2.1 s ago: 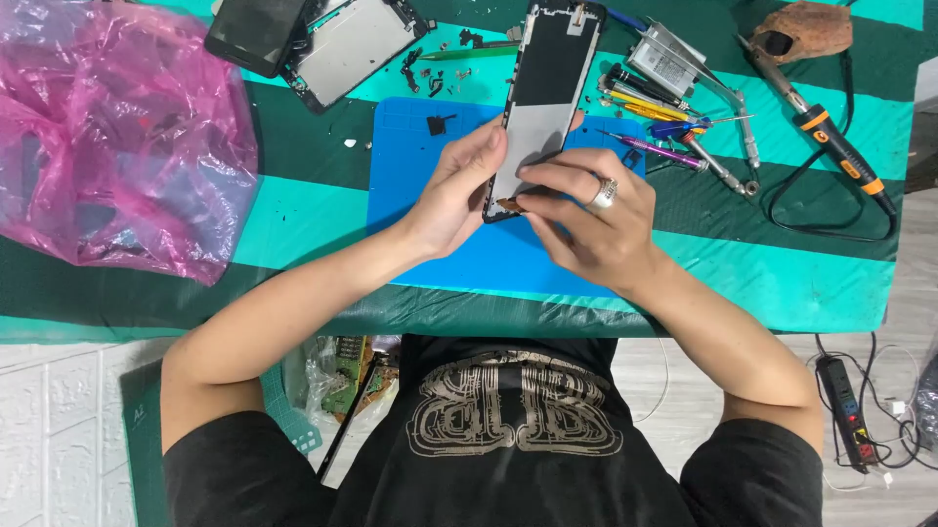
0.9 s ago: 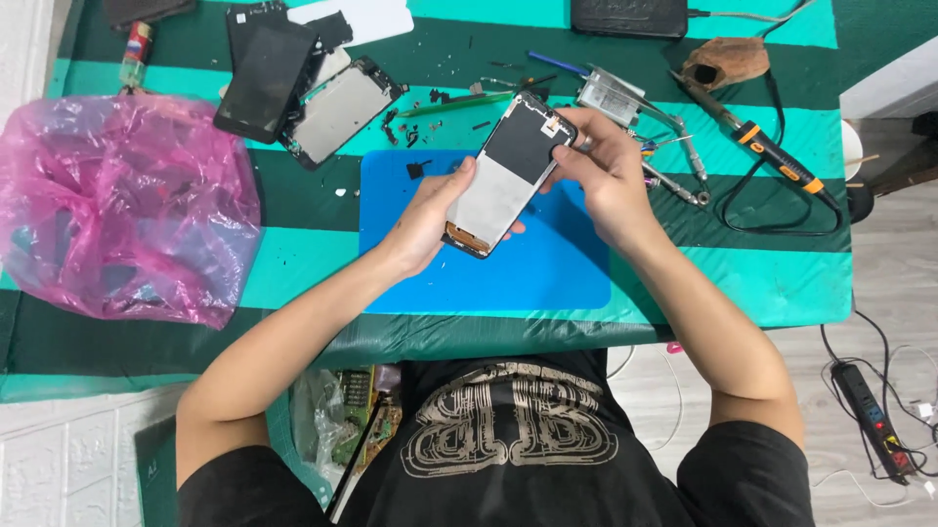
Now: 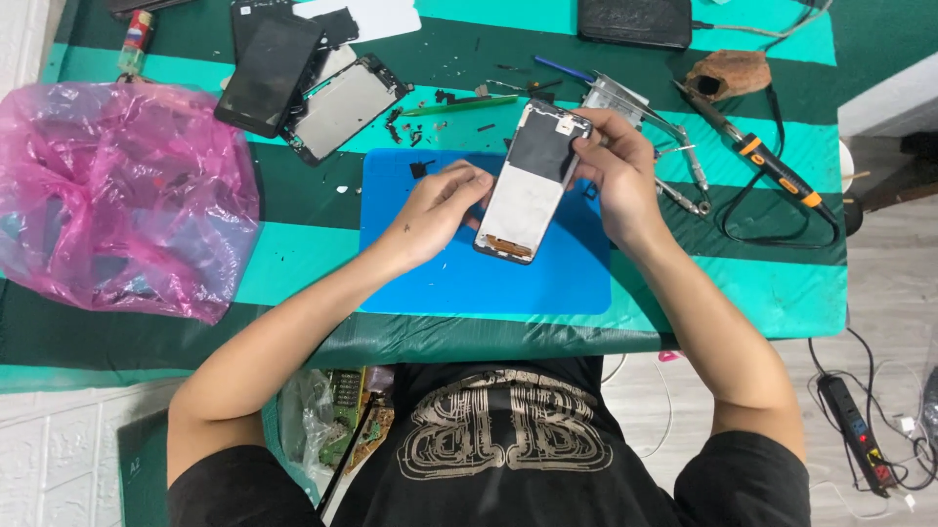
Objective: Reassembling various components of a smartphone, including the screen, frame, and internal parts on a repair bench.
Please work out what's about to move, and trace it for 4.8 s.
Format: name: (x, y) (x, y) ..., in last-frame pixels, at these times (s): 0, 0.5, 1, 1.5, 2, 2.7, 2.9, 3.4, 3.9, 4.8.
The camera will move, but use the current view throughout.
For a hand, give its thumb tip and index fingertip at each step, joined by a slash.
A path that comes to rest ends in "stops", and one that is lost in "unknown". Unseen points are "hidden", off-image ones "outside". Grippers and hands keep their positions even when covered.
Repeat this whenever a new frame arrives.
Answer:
opened smartphone: (532, 183) (515, 194) (508, 201) (504, 204) stops
spare screen with silver backplate: (343, 108) (358, 93) (363, 88) (370, 88) (369, 89) (369, 83) (370, 84) (373, 90) stops
left hand: (487, 179)/(499, 198) (376, 121)/(349, 91) (355, 109)/(350, 123) (358, 101)/(354, 105) (361, 105)/(350, 99) (356, 96)/(343, 86) (360, 99)/(347, 87) (364, 103)/(351, 86) (367, 103)/(353, 99) (356, 110)/(368, 109)
right hand: (580, 140)/(568, 121) (557, 150)/(552, 130) (534, 175)/(544, 141) (531, 182)/(538, 141) (530, 184)/(537, 142) stops

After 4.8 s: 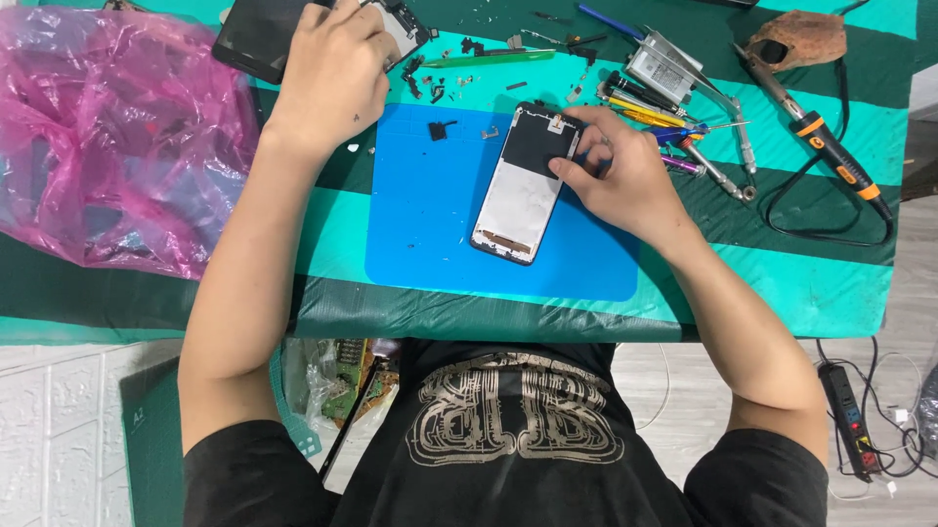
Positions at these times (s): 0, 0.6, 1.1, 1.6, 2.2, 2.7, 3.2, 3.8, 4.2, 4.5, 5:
metal tweezers: (696, 72) (696, 72) (696, 72) (696, 72) (696, 72) (685, 55) (717, 41) (758, 97) (724, 137) (745, 122) (719, 115)
purple precision screwdriver: (680, 164) (680, 164) (680, 164) (680, 164) (680, 164) (680, 164) (680, 164) (680, 164) (670, 161) (656, 170) (650, 172)
spare screen with silver backplate: (399, 35) (394, 41) (370, 54) stops
left hand: (372, 61)/(385, 61) (360, 37)/(379, 32) (434, 66)/(438, 62) (442, 72)/(437, 57) (484, 126)/(471, 119) (501, 266)/(550, 137) (494, 264)/(551, 139) (494, 264)/(548, 151) (498, 266)/(547, 154) stops
right hand: (556, 165)/(567, 115) (555, 165)/(567, 114) (554, 166)/(565, 115) (555, 167)/(566, 115) (591, 121)/(580, 101) (688, 69)/(706, 47) (743, 52)/(725, 32) (745, 105)/(752, 93) (719, 147)/(728, 128) (728, 131)/(742, 113) (706, 121)/(715, 109)

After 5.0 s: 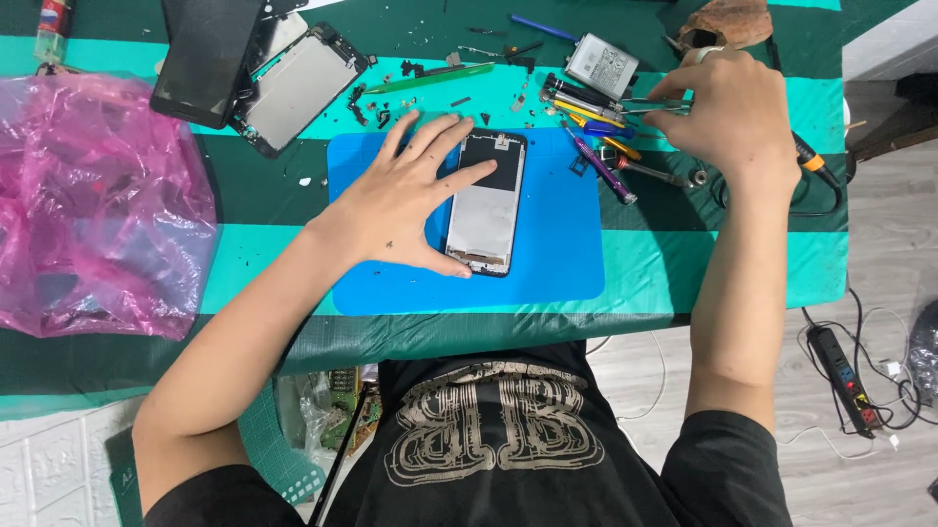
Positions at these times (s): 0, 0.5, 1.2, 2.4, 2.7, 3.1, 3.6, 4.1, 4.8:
metal tweezers: (660, 105) (663, 100) (663, 109) (588, 120) (558, 140) (551, 127) (546, 133) (549, 130) (691, 94)
black precision screwdriver: (583, 94) (586, 89) (593, 97) (514, 118) (489, 147) (480, 141) (477, 143) (483, 142) (619, 85)
left hand: (467, 283)/(496, 164) (467, 282)/(496, 163) (466, 281)/(494, 164) (485, 193)/(468, 107) (464, 151)/(457, 146) (471, 153)/(442, 149) (466, 150)/(447, 146) (471, 153)/(454, 145) (522, 269)/(495, 157)
right hand: (648, 113)/(654, 101) (657, 108)/(665, 94) (663, 115)/(671, 101) (575, 119)/(580, 113) (546, 139)/(551, 132) (542, 120)/(549, 116) (538, 131)/(546, 124) (541, 131)/(547, 122) (691, 101)/(687, 84)

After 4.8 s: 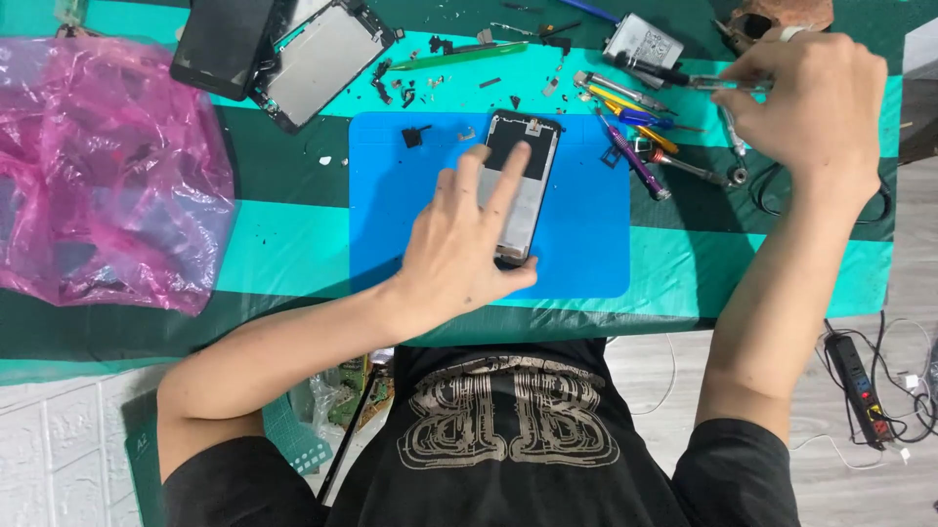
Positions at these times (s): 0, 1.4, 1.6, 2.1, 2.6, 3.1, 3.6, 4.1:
opened smartphone: (517, 187) (530, 148) (527, 159) (516, 150) (508, 145) stops
metal tweezers: (733, 85) (644, 76) (635, 80) (672, 108) stops
black precision screwdriver: (657, 72) (616, 92) stops
left hand: (541, 263)/(522, 145) (512, 179)/(514, 124) (514, 184)/(512, 143) (504, 174)/(489, 147) (499, 171)/(479, 142) (494, 168)/(480, 139) stops
right hand: (733, 93)/(730, 73) (654, 97)/(653, 65) (645, 90)/(645, 58) (652, 71)/(652, 84) (559, 507)/outside (509, 484)/(501, 482) (461, 481)/(463, 513) (494, 352)/(523, 357)

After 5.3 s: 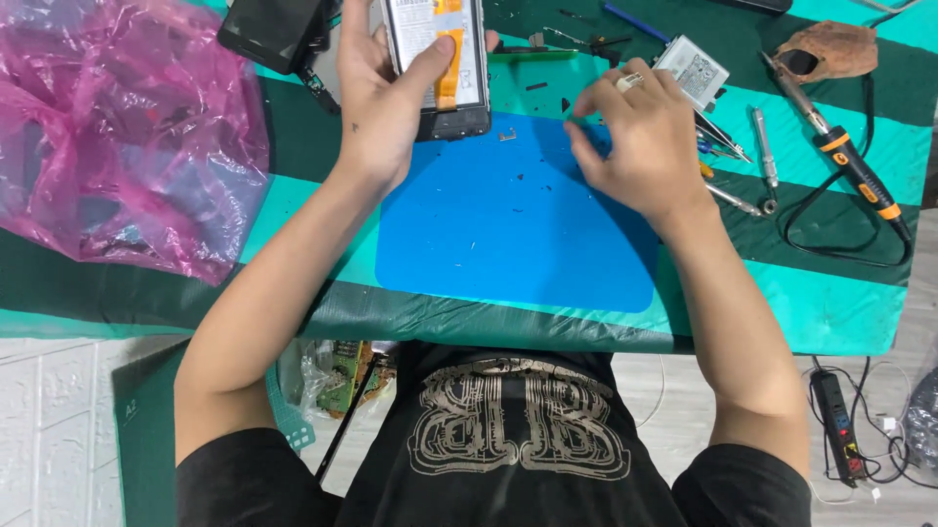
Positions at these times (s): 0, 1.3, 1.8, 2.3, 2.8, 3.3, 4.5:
opened smartphone: (437, 32) (150, 16) outside outside (570, 133) (558, 146) (568, 152)
black plastic motherboard cover: hidden hidden hidden outside (694, 67) (644, 106) (621, 114)
left hand: (446, 42)/outside outside outside outside (556, 155)/(550, 72) (550, 159)/(551, 62) (559, 174)/(564, 65)
right hand: (567, 118)/(584, 111) (516, 116)/(501, 23) outside outside (728, 70)/(744, 36) (691, 97)/(695, 75) (669, 113)/(683, 88)

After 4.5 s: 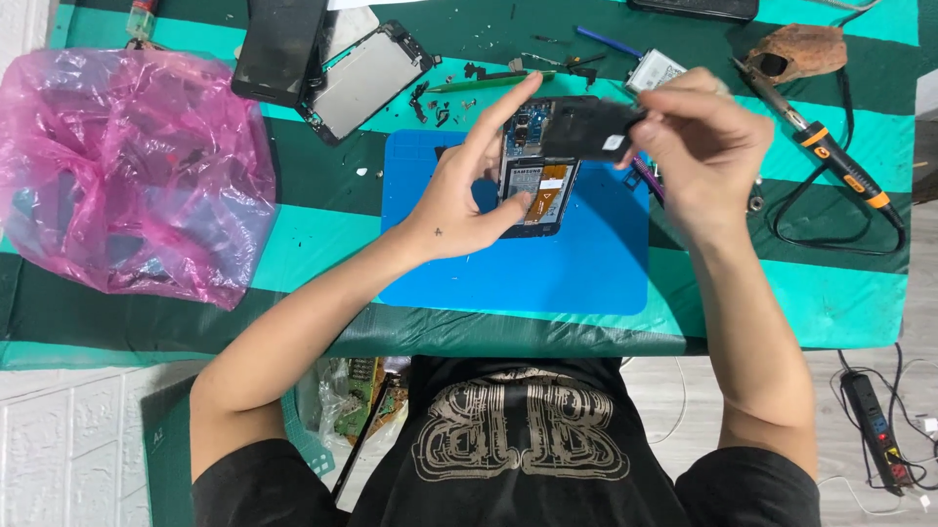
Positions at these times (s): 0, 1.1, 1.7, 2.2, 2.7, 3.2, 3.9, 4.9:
opened smartphone: (541, 167) (546, 178) (545, 180) (545, 182) (551, 187) (557, 192) (545, 188) (546, 194)
black plastic motherboard cover: (589, 129) (557, 146) (556, 151) (557, 158) (562, 167) (565, 177) (552, 168) (556, 177)
left hand: (536, 188)/(527, 90) (522, 166)/(540, 103) (518, 167)/(528, 99) (520, 173)/(542, 120) (527, 182)/(550, 133) (531, 193)/(556, 142) (523, 170)/(545, 135) (528, 182)/(551, 140)
right hand: (632, 125)/(643, 102) (581, 144)/(609, 109) (582, 153)/(604, 123) (586, 156)/(603, 142) (576, 169)/(584, 135) (577, 177)/(571, 149) (572, 162)/(590, 144) (577, 173)/(599, 146)

